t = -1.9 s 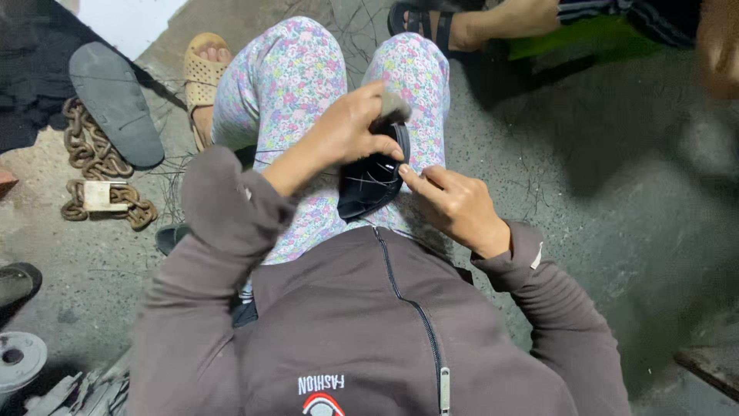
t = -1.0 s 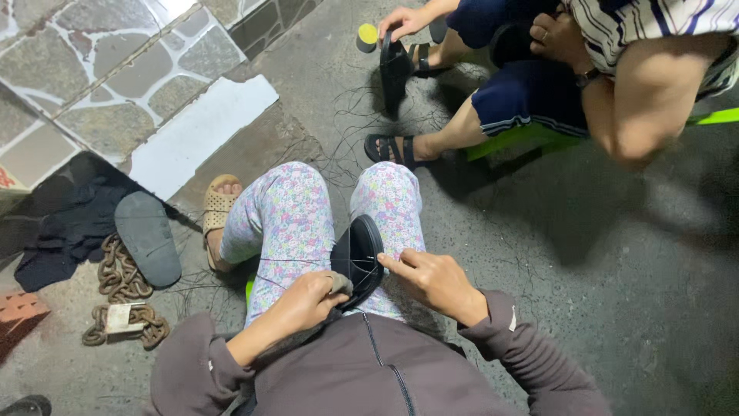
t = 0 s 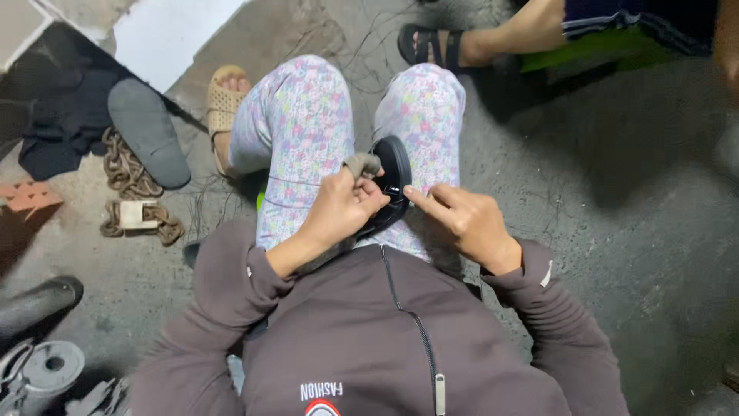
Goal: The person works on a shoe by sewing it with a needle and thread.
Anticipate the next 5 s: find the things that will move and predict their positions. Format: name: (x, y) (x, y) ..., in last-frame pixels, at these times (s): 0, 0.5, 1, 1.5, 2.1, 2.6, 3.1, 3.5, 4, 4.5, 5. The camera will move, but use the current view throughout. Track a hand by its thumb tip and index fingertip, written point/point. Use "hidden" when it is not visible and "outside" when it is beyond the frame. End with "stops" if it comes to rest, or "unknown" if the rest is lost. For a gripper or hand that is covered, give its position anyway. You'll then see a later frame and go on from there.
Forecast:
black slide sandal: (387, 183) (385, 184) (376, 193) (378, 187) (377, 182) (376, 186) (380, 187) (378, 192) (372, 190) stops
wooden-handled sewing awl: (409, 193) (403, 197) (451, 207) (442, 221) (411, 230) (458, 213) (505, 196) (431, 198) (431, 186) (435, 192) (410, 194)
black sewing thread: (379, 193) (373, 195) (393, 202) (392, 215) (384, 223) (377, 200) (401, 200) (393, 204) (383, 194) (371, 194) (374, 191)
left hand: (382, 199)/(381, 174) (385, 208)/(386, 172) (384, 184)/(375, 164) (368, 212)/(362, 220) (380, 215)/(379, 214) (368, 208)/(371, 210) (371, 197)/(374, 191) (377, 211)/(381, 203) (378, 53)/(379, 59) (341, 90)/(350, 105) (183, 92)/(186, 102)
right hand: (433, 206)/(409, 195) (429, 213)/(401, 197) (472, 231)/(441, 202) (414, 222)/(419, 205) (405, 235)/(396, 219) (497, 224)/(498, 216) (499, 199)/(486, 177) (407, 209)/(407, 199) (401, 201)/(403, 203) (407, 209)/(409, 210) (427, 208)/(403, 186)

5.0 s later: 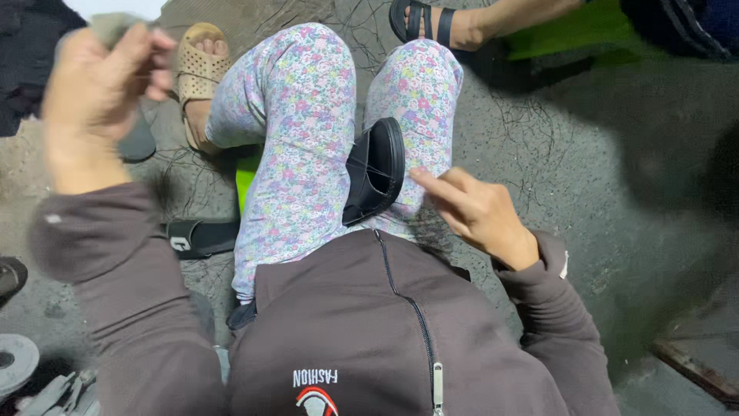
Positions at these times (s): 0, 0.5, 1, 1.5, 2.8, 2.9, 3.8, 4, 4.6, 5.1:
black slide sandal: (375, 171) (376, 174) (379, 178) (377, 177) (385, 165) (385, 166) (385, 163) (384, 158) (384, 165) (386, 167)
wooden-handled sewing awl: (420, 179) (412, 179) (416, 176) (414, 177) (408, 178) (409, 179) (440, 210) (418, 226) hidden hidden
black sewing thread: (369, 171) (374, 175) (374, 175) (374, 175) (377, 182) (378, 182) (392, 209) (391, 210) (389, 196) (406, 178)
left hand: (159, 40)/(161, 52) (379, 147)/(360, 126) (405, 160)/(370, 137) (406, 160)/(372, 133) (383, 187)/(384, 168) (382, 188)/(387, 160) (390, 191)/(386, 189) (402, 199)/(392, 201) (380, 180)/(382, 182) (387, 173)/(380, 180)
right hand: (436, 195)/(415, 170) (432, 192)/(408, 177) (439, 193)/(410, 174) (437, 187)/(407, 175) (430, 191)/(404, 175) (433, 194)/(405, 175) (408, 207)/(409, 200) (399, 224)/(394, 218) (430, 203)/(416, 190) (613, 172)/(617, 140)

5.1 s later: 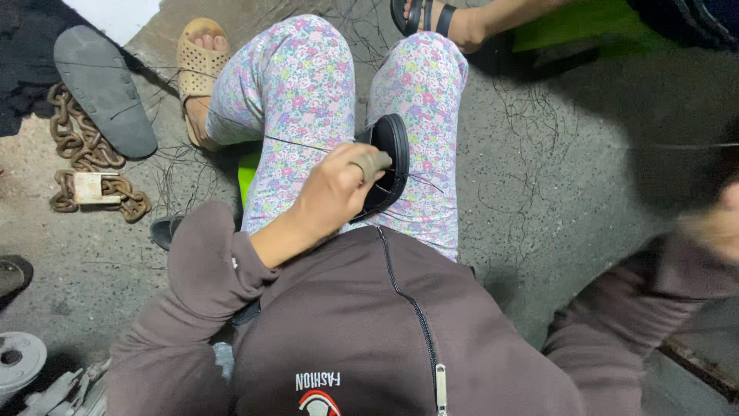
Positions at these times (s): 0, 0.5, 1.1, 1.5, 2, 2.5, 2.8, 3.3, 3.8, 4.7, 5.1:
black slide sandal: (386, 164) (373, 172) (365, 165) (365, 165) (365, 165) (365, 165) (377, 170) (382, 170) (378, 167) (392, 149) (392, 161)
wooden-handled sewing awl: hidden (437, 161) (433, 149) (445, 161) (491, 144) (417, 170) (419, 170) (424, 171) (419, 170) stops
black sewing thread: (406, 174) (392, 171) (385, 141) (410, 171) (388, 164) (362, 165) (380, 170) (380, 170) (380, 170) (299, 163) (386, 179)
left hand: (387, 170)/(380, 177) (379, 177)/(382, 173) (418, 2)/(404, 22) (396, 182)/(399, 182) (355, 175)/(361, 176) (226, 55)/(205, 40) (396, 157)/(369, 129) (412, 153)/(383, 134) (413, 156)/(380, 129) (403, 190)/(411, 185) (393, 177)/(390, 169)
right hand: (617, 168)/(622, 135) (417, 169)/(417, 162) (405, 166)/(411, 169) (415, 179)/(419, 182) (474, 144)/(461, 128) (437, 183)/(413, 165) (442, 183)/(414, 168) (460, 191)/(423, 167) (439, 181)/(412, 171) stops

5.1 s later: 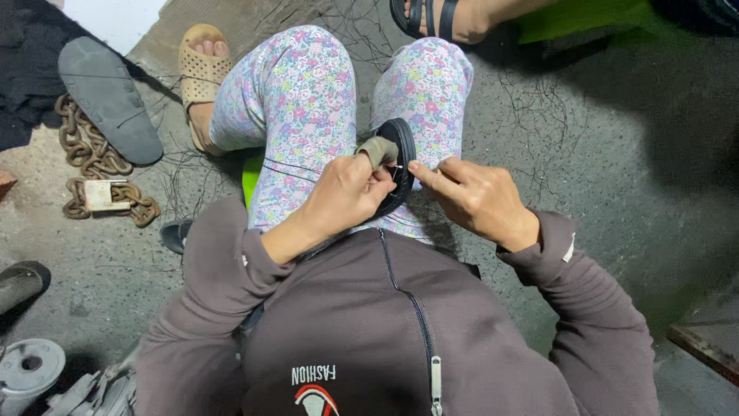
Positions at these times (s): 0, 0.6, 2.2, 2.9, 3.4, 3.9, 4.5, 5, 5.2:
black slide sandal: (390, 165) (393, 168) (388, 170) (378, 176) (377, 170) (406, 185) (392, 168) (411, 190) (410, 186)
wooden-handled sewing awl: (416, 170) (459, 184) hidden (444, 161) (431, 130) (462, 171) (437, 171) (448, 180) (460, 199)
black sewing thread: (386, 181) (411, 177) (403, 170) (387, 168) (389, 107) (409, 203) (394, 187) (386, 179) (375, 183)
left hand: (393, 179)/(390, 171) (383, 166)/(387, 170) (386, 168)/(386, 166) (370, 88)/(369, 95) (396, 11)/(396, 19) (413, 152)/(378, 164) (389, 222)/(372, 237) (267, 197)/(259, 198) (293, 222)/(299, 205)
right hand: (440, 180)/(414, 169) (458, 211)/(442, 185) (680, 129)/(686, 94) (417, 178)/(417, 178) (400, 146)/(410, 137) (438, 171)/(435, 143) (421, 168)/(419, 143) (430, 198)/(431, 151) (440, 207)/(443, 201)

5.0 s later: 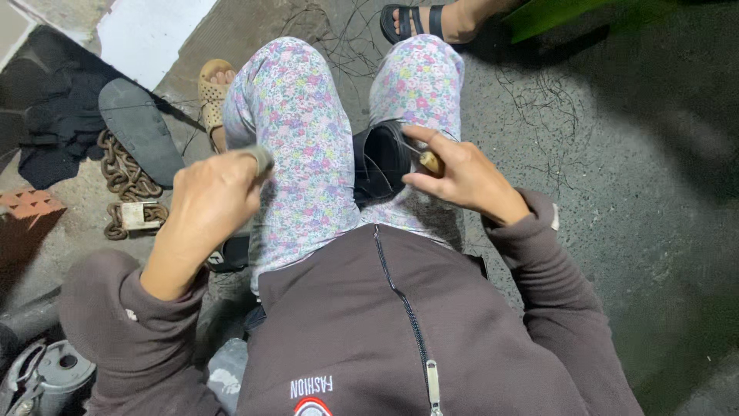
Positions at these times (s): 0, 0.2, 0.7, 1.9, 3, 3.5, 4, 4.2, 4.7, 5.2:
black slide sandal: (381, 162) (378, 157) (378, 157) (376, 161) (372, 156) (374, 152) (375, 149) (378, 149) (379, 154) (377, 146)
wooden-handled sewing awl: (427, 159) (440, 176) hidden (407, 160) (418, 156) (412, 156) (409, 157) (410, 158) (455, 167) (432, 191)
black sewing thread: (375, 170) (364, 173) (351, 168) (370, 167) (370, 167) (379, 170) (378, 169) (381, 166) (403, 163) (393, 188)
left hand: (258, 186)/(251, 187) (283, 209)/(288, 192) (261, 115)/(265, 108) (386, 148)/(374, 121) (394, 143)/(393, 113) (371, 178)/(359, 170) (384, 161)/(387, 153) (378, 173)/(377, 151) (372, 139)/(374, 127) (394, 178)/(388, 178)
right hand: (412, 179)/(407, 133) (422, 186)/(424, 180) (436, 189)/(418, 166) (432, 170)/(403, 156) (431, 157)/(398, 156) (426, 165)/(404, 158) (426, 163)/(401, 158) (425, 165)/(401, 157) (469, 185)/(441, 159) (406, 191)/(403, 184)

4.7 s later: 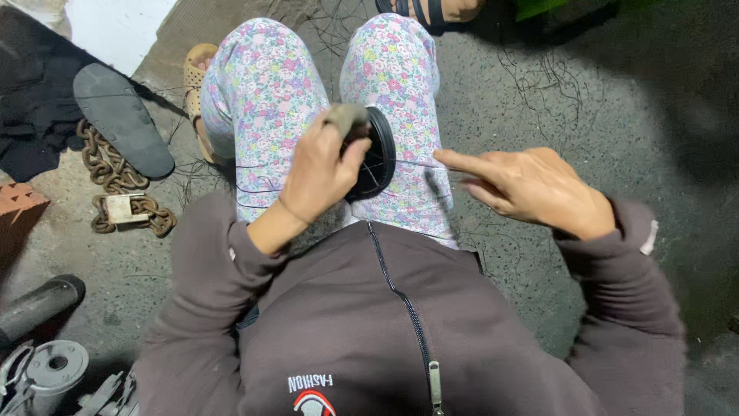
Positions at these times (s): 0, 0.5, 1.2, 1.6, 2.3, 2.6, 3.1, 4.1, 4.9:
wooden-handled sewing awl: (453, 166) (428, 192) hidden hidden (423, 162) (420, 160) (420, 160) (406, 157) (403, 153)
black sewing thread: (398, 162) (388, 188) (379, 170) (402, 162) (365, 171) (368, 173) (359, 165) stops
left hand: (364, 140)/(365, 127) (389, 179)/(382, 178) (371, 168)/(370, 171) (363, 164)/(367, 157) (349, 181)/(355, 177) (335, 159)/(340, 167) outside/(384, 15) (107, 150)/(88, 140) (387, 136)/(378, 118)
right hand: (467, 187)/(438, 159) (401, 192)/(397, 185) (450, 170)/(433, 160) (726, 119)/(679, 96) (399, 168)/(397, 155) (395, 160)/(396, 160) (393, 162)/(401, 166) (426, 172)/(403, 153) (432, 166)/(399, 149)

